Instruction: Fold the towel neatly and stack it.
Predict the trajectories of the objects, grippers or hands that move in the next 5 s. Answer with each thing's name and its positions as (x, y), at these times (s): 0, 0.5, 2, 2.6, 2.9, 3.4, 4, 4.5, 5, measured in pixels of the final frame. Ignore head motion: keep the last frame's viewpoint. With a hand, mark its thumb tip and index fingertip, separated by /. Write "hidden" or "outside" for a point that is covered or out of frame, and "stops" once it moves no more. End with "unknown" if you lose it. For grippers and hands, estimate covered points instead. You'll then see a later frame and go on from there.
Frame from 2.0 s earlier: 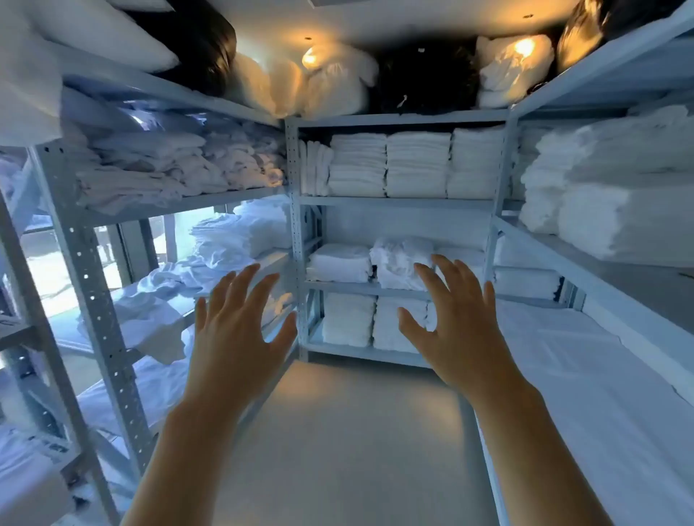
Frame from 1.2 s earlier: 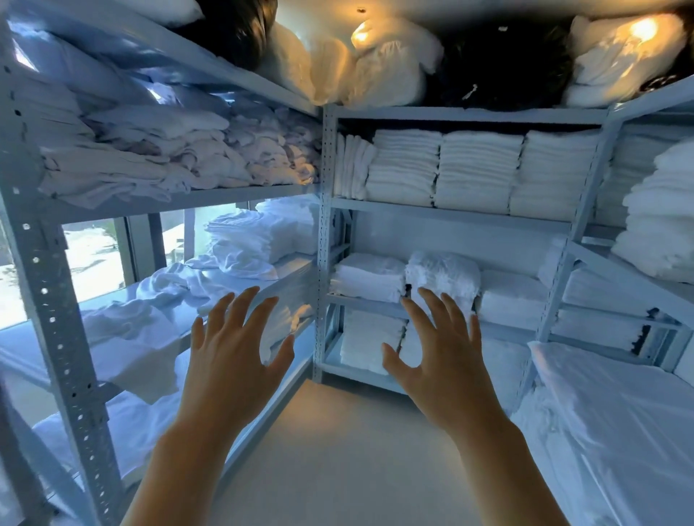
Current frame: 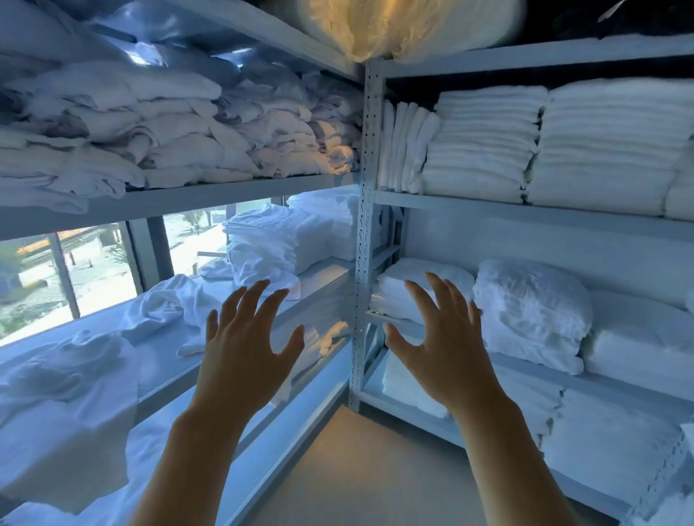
white towel: (71, 410) (71, 410) (71, 410) (71, 410) (71, 410) (66, 406) (56, 361) (44, 393) (18, 400)
left hand: (301, 327)/(284, 292) (336, 303)/(320, 280) (198, 302)/(182, 294) (137, 350)/(110, 346) (126, 404)/(90, 397) (76, 458)/(74, 430) (40, 342)/(41, 324) (75, 379)/(60, 374) (112, 343)/(96, 335)
right hand: (390, 322)/(406, 281) (400, 296)/(404, 273) (234, 285)/(233, 272) (157, 320)/(144, 308) (127, 367)/(102, 356) (106, 419)/(75, 421) (96, 324)/(75, 318) (94, 380)/(75, 370) (136, 341)/(122, 326)

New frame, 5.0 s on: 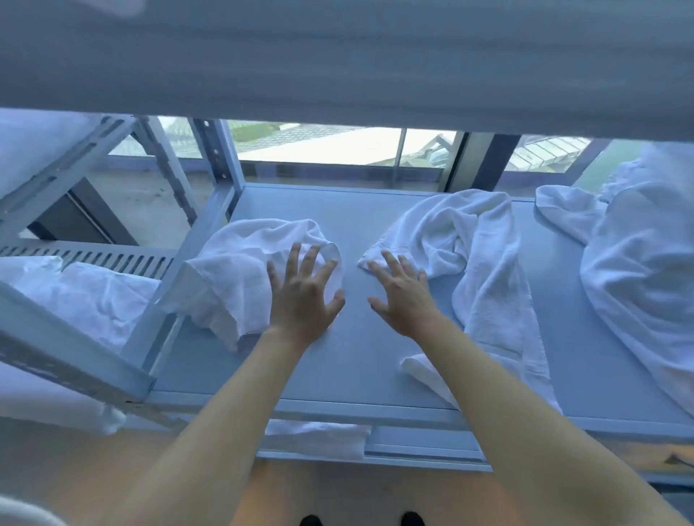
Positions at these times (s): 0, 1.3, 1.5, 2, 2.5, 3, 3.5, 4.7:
white towel: (255, 277) (315, 258) stops
white towel: (483, 271) (477, 318) (480, 318) (473, 297) (313, 238) (229, 282) (232, 266) (369, 270)
left hand: (338, 291)/(333, 263) (480, 346)/(451, 279) (473, 339)/(458, 289) (437, 293)/(450, 260) (280, 226)/(287, 190) (253, 317)/(234, 263) (252, 308)/(232, 249) (580, 309)/(568, 262)
right hand: (371, 297)/(371, 260) (489, 326)/(471, 263) (490, 328)/(476, 287) (478, 285)/(488, 260) (332, 228)/(339, 195) (260, 312)/(269, 257) (285, 303)/(259, 255) (607, 310)/(627, 263)

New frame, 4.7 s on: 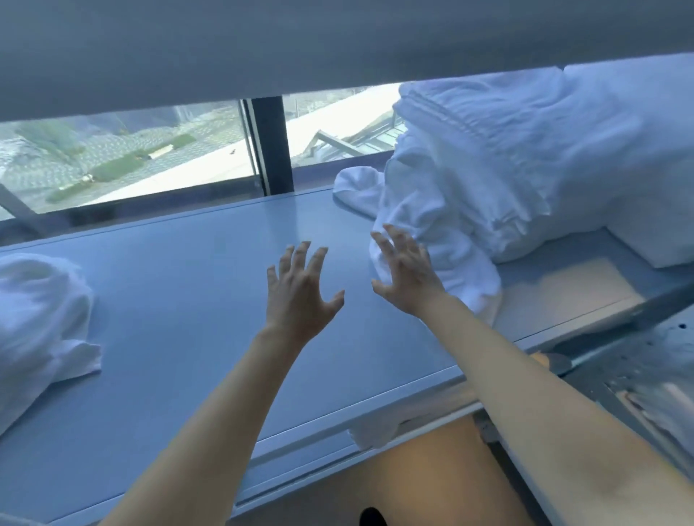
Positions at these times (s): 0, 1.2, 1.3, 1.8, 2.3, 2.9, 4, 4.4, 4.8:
white towel with small label: (432, 239) (388, 295) (378, 301) (302, 326) (298, 331) (328, 329) (281, 360) (254, 401) (287, 409)
left hand: (341, 293)/(320, 249) (372, 320)/(372, 287) (360, 329)/(361, 295) (273, 394)/(270, 354) (268, 342)/(242, 294) (288, 364)/(281, 362) (218, 392)/(236, 358) (196, 405)/(199, 417) (238, 401)/(221, 355)
right hand: (375, 282)/(377, 234) (404, 358)/(401, 327) (401, 332)/(401, 300) (325, 307)/(316, 274) (377, 328)/(344, 310) (320, 286)/(336, 266) (323, 348)/(321, 311) (321, 410)/(312, 362) (356, 379)/(356, 339)

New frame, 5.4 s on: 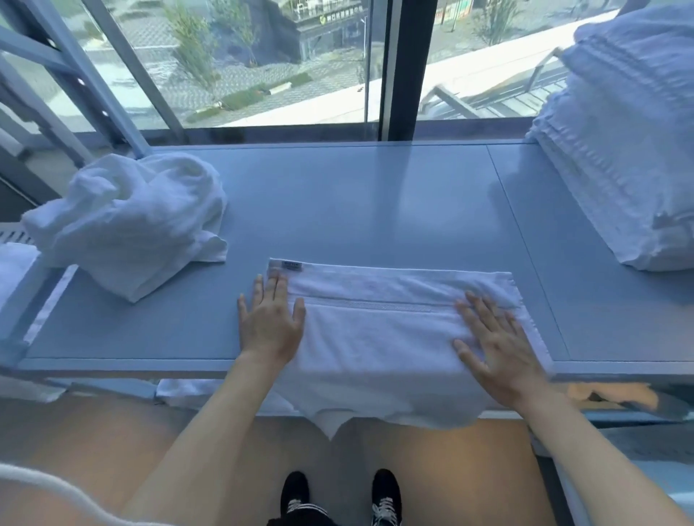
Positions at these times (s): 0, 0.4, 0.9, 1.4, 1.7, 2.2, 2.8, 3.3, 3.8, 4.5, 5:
white towel with small label: (390, 342) (405, 359) (398, 319) (397, 311) (401, 310) (401, 294) (388, 280) (394, 286) (394, 278) (397, 280) (396, 287)
left hand: (298, 302)/(280, 276) (320, 348)/(307, 314) (327, 264)/(310, 239) (384, 323)/(371, 289) (381, 326)/(368, 288) (378, 296)/(367, 261) (370, 287)/(365, 262) (360, 342)/(359, 315) (360, 308)/(359, 283) (356, 341)/(353, 314) (324, 367)/(318, 330)
right hand: (458, 341)/(459, 302) (479, 376)/(484, 331) (453, 271)/(456, 242) (447, 256)/(451, 228) (441, 301)/(440, 267) (437, 307)/(436, 272) (422, 254)/(424, 227) (440, 342)/(436, 319) (437, 311)/(431, 281) (404, 336)/(391, 306) (481, 361)/(468, 325)

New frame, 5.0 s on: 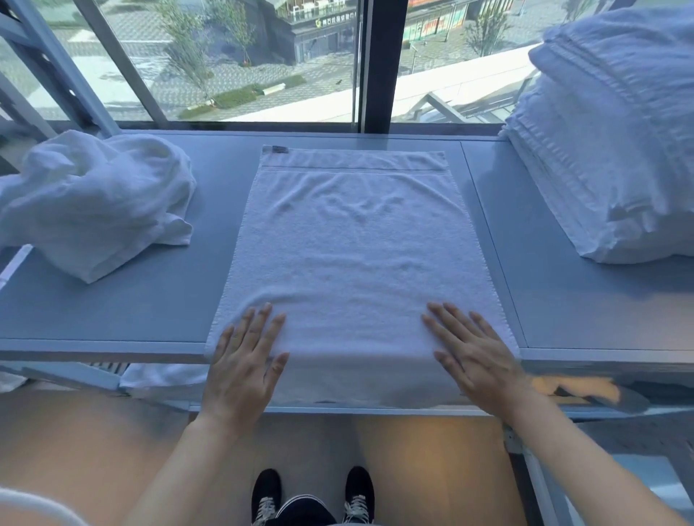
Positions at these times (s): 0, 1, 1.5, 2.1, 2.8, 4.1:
white towel with small label: (358, 271) (331, 375) outside outside (374, 384) (342, 317)
left hand: (282, 350)/(278, 313) (175, 441)/(193, 431) outside (279, 499)/(293, 500) (195, 365)/(220, 347) (328, 326)/(322, 290)
right hand: (439, 347)/(429, 311) (513, 446)/(475, 422) outside outside (546, 353)/(512, 324) (412, 296)/(402, 273)

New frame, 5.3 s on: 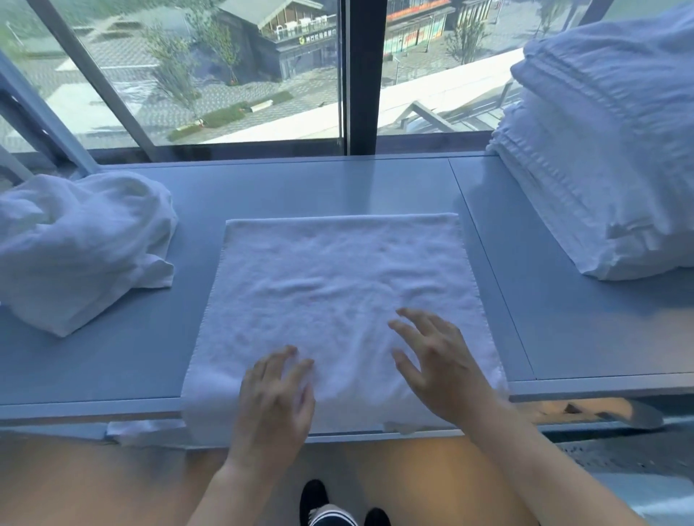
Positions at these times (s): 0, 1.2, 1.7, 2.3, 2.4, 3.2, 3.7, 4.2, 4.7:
white towel with small label: (345, 314) (349, 271) (347, 270) (347, 291) (347, 284) (341, 281) (347, 305) (348, 304) (357, 328)
left hand: (304, 386)/(307, 363) (338, 347)/(338, 331) (227, 330)/(243, 319) (235, 411)/(249, 392) (229, 394)/(243, 378) (324, 323)/(317, 288) (301, 338)/(284, 311) (284, 286)/(269, 260) (352, 318)/(341, 283)
right hand: (398, 351)/(392, 328) (372, 350)/(361, 329) (469, 318)/(448, 304) (491, 376)/(464, 351) (496, 364)/(468, 342) (343, 327)/(338, 293) (413, 342)/(420, 305) (400, 271)/(405, 244) (375, 324)/(375, 286)

